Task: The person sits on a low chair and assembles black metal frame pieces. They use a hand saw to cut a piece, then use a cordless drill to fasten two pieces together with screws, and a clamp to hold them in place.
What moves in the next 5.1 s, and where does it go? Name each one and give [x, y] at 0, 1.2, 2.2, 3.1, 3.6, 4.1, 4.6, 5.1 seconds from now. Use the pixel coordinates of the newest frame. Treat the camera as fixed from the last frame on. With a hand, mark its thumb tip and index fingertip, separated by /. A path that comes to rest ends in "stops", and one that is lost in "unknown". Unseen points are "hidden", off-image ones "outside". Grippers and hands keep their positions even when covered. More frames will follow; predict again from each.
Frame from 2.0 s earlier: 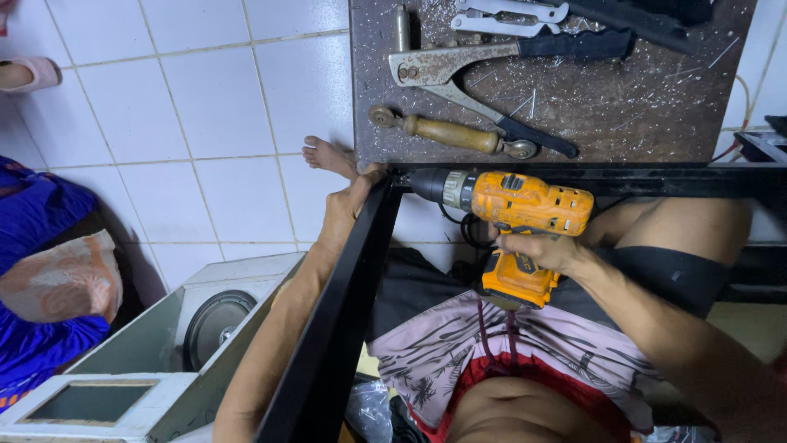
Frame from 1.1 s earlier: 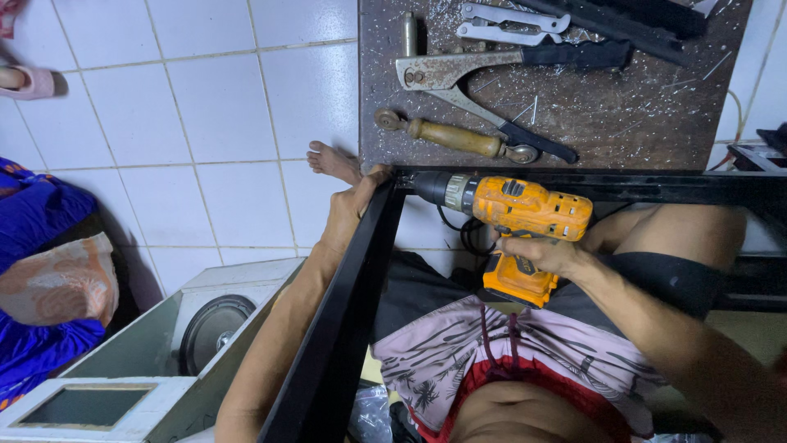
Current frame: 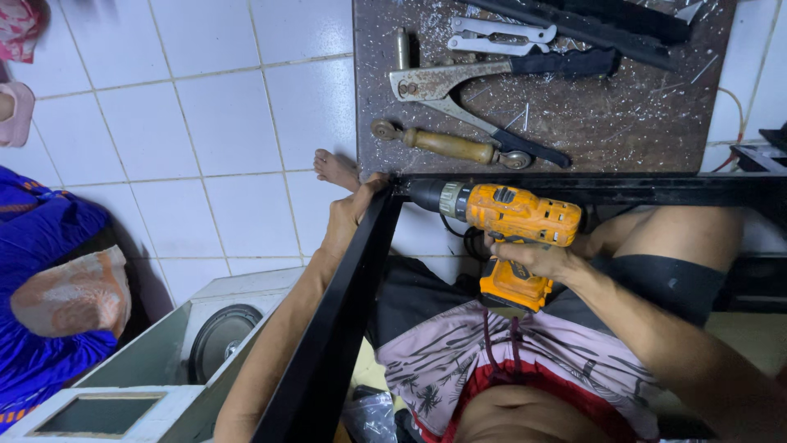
orange cordless drill: [516, 221] [516, 223] [520, 226] [676, 120] [648, 104] [635, 107] stops
black L-shaped metal frame: [363, 251] [355, 257] [355, 250] [356, 228] [363, 230] [372, 236] [374, 231] [372, 239]
short black profile with white label: hidden hidden hidden outside outside outside outside [526, 22]
left hand: [383, 204]/[384, 177] [390, 210]/[394, 182] [399, 203]/[402, 182] [381, 201]/[383, 183] [378, 190]/[384, 167] [383, 194]/[386, 167] [386, 193]/[388, 167] [385, 201]/[386, 172]
right hand: [494, 252]/[489, 242] [495, 251]/[483, 240] [496, 255]/[486, 240] [634, 167]/[707, 101] [643, 98]/[677, 48] outside outside outside

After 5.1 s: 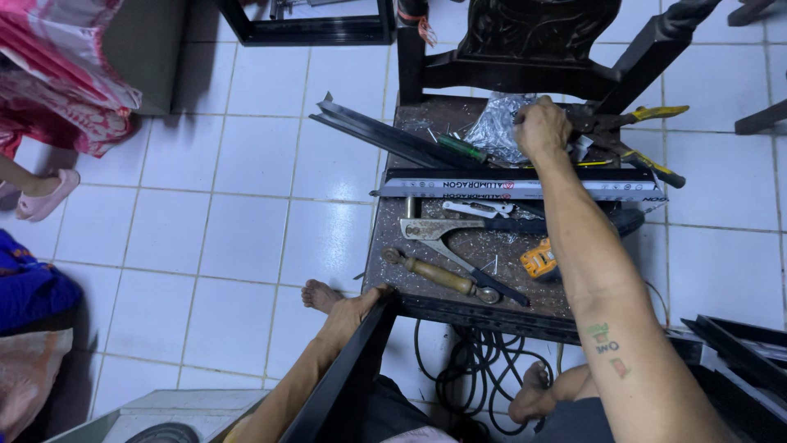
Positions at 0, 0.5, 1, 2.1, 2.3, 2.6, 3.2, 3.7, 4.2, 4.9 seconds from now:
hand rivet gun with dark handles: [450, 235] [450, 235] [450, 235] [450, 235] [450, 235] [458, 224] [506, 312] [455, 362] [441, 356] [436, 349]
black L-shaped metal frame: [364, 342] [362, 361] [377, 328] [350, 357] [351, 364] [357, 348] [361, 343] [350, 357] stops
left hand: [383, 309]/[386, 288] [373, 323]/[378, 302] [383, 308]/[387, 282] [386, 320]/[391, 292] [386, 318]/[392, 291] [388, 318]/[392, 290] [386, 323]/[385, 296] [390, 321]/[392, 297] [390, 322]/[392, 297] [383, 315]/[386, 289]
right hand: [512, 128]/[516, 116] [565, 164]/[564, 165] [421, 320]/[422, 308] [396, 297]/[408, 283] [409, 295]/[416, 274] [452, 248]/[461, 236] [537, 365]/[546, 289] [457, 360]/[447, 357] [445, 348]/[440, 355] [442, 346]/[439, 348]

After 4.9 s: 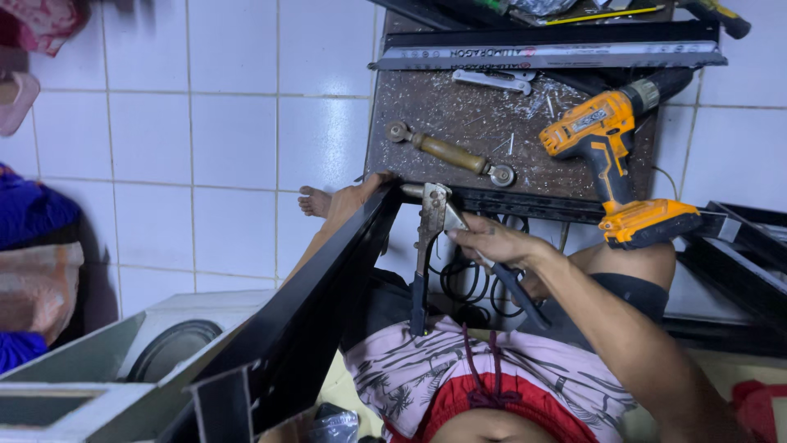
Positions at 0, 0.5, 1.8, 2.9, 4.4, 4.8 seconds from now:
black L-shaped metal frame: [348, 250] [354, 247] [355, 242] [364, 239] [359, 231] [356, 226]
left hand: [386, 206]/[387, 179] [396, 203]/[398, 177] [395, 187]/[397, 170] [400, 181]/[397, 164] [386, 188]/[386, 186] [384, 183]/[386, 185]
right hand: [449, 236]/[445, 239] [445, 230]/[433, 226] [442, 239]/[438, 232] [424, 248]/[413, 245] [436, 241]/[428, 221] [436, 249]/[410, 242]

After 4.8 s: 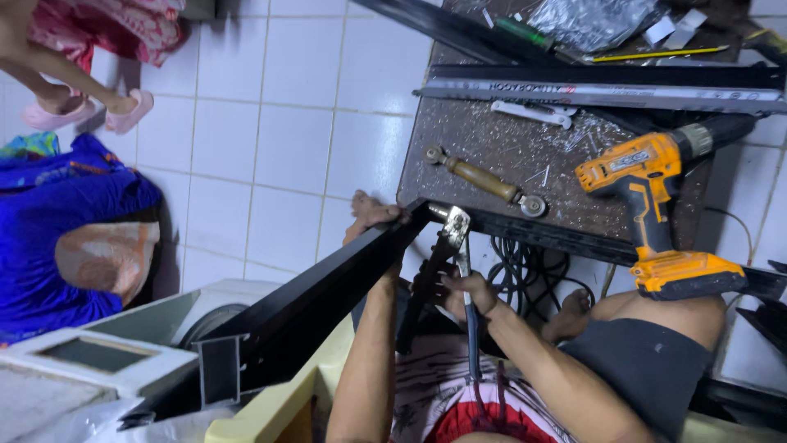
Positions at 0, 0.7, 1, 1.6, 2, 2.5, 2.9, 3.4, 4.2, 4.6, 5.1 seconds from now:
orange cordless drill: [642, 182] [642, 182] [642, 182] [642, 182] [642, 182] [642, 182] [642, 182] [642, 182] [622, 173] [639, 179] [614, 281]
hand rivet gun with dark handles: [450, 267] [448, 274] [448, 268] [448, 270] [443, 273] [440, 260] [526, 260] [577, 206] [469, 150] stops
black L-shaped metal frame: [362, 256] [359, 266] [359, 258] [354, 258] [354, 256] [355, 237] [364, 240] [377, 260] [352, 262] [342, 275] [341, 272]
left hand: [391, 218]/[394, 218] [386, 234]/[390, 222] [387, 233]/[390, 219] [392, 226]/[393, 215] [395, 224]/[393, 215] [400, 222]/[408, 204] [390, 243]/[393, 215] [410, 230]/[404, 226] [386, 232]/[386, 227] [370, 250]/[379, 227] [376, 254]/[380, 226]
right hand: [446, 281]/[424, 270] [440, 282]/[427, 268] [444, 280]/[427, 270] [470, 325]/[469, 334] [464, 326]/[444, 326] [417, 325]/[410, 323] [506, 363]/[495, 317] [580, 292]/[563, 253] [566, 215]/[598, 167] [619, 213]/[691, 151] [576, 302]/[575, 277]

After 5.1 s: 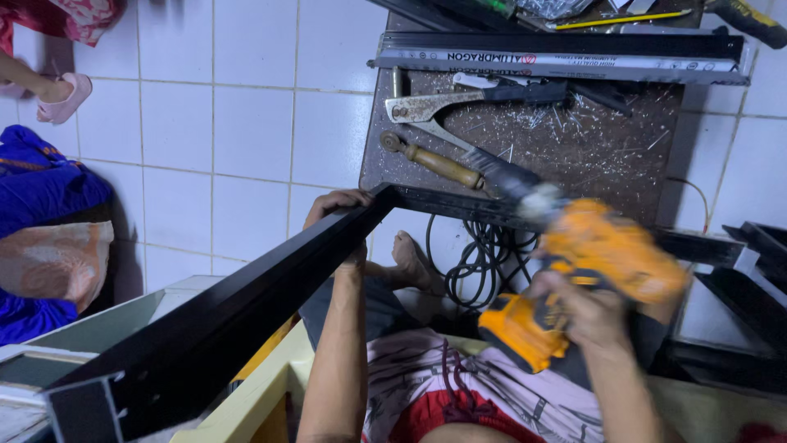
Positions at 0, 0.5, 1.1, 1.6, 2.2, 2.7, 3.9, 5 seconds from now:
orange cordless drill: [588, 252] [492, 245] [490, 242] [488, 240] [487, 237] [493, 242] [493, 234] [478, 239]
black L-shaped metal frame: [312, 252] [318, 252] [320, 250] [325, 247] [316, 242] [335, 279] [348, 266] [323, 269]
left hand: [347, 232]/[352, 203] [344, 230]/[350, 201] [344, 215]/[348, 198] [338, 209]/[346, 203] [315, 215]/[342, 198] [332, 239]/[357, 210] [330, 246]/[357, 213] [305, 242]/[337, 212]
right hand: [550, 274]/[551, 249] [470, 269]/[464, 258] [466, 267]/[462, 257] [470, 264]/[465, 251] [474, 259]/[471, 249] [478, 261]/[475, 254] [485, 254]/[481, 240] [466, 257]/[463, 249]

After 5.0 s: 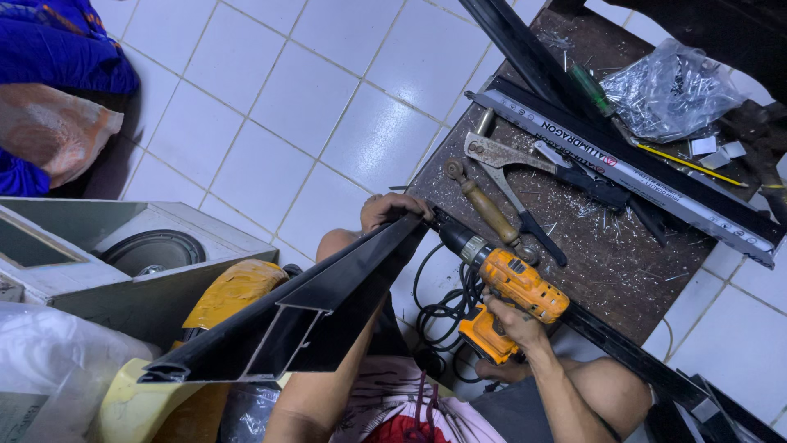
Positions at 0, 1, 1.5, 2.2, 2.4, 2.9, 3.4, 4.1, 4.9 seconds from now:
orange cordless drill: [515, 289] [516, 289] [520, 282] [650, 358] [697, 320] [680, 277] [657, 275] stops
black L-shaped metal frame: [384, 258] [386, 257] [391, 249] [382, 250] [400, 249] [403, 257] [409, 263] [436, 228] [416, 215]
small silver rivet: hidden hidden hidden hidden hidden hidden hidden [612, 185] [471, 222]
left hand: [382, 227]/[415, 211] [408, 225]/[418, 210] [410, 217]/[423, 202] [421, 213]/[422, 208] [439, 240]/[437, 214] [430, 223]/[437, 220] [428, 221]/[428, 217] [444, 218]/[450, 213] [445, 199]/[444, 195]
right hand: [488, 299]/[488, 290] [490, 300]/[488, 294] [492, 295]/[491, 287] [593, 394]/[633, 340] [608, 322]/[707, 294] [650, 248]/[682, 226] [687, 106]/[695, 83] [613, 195]/[621, 182] [467, 224]/[475, 218]

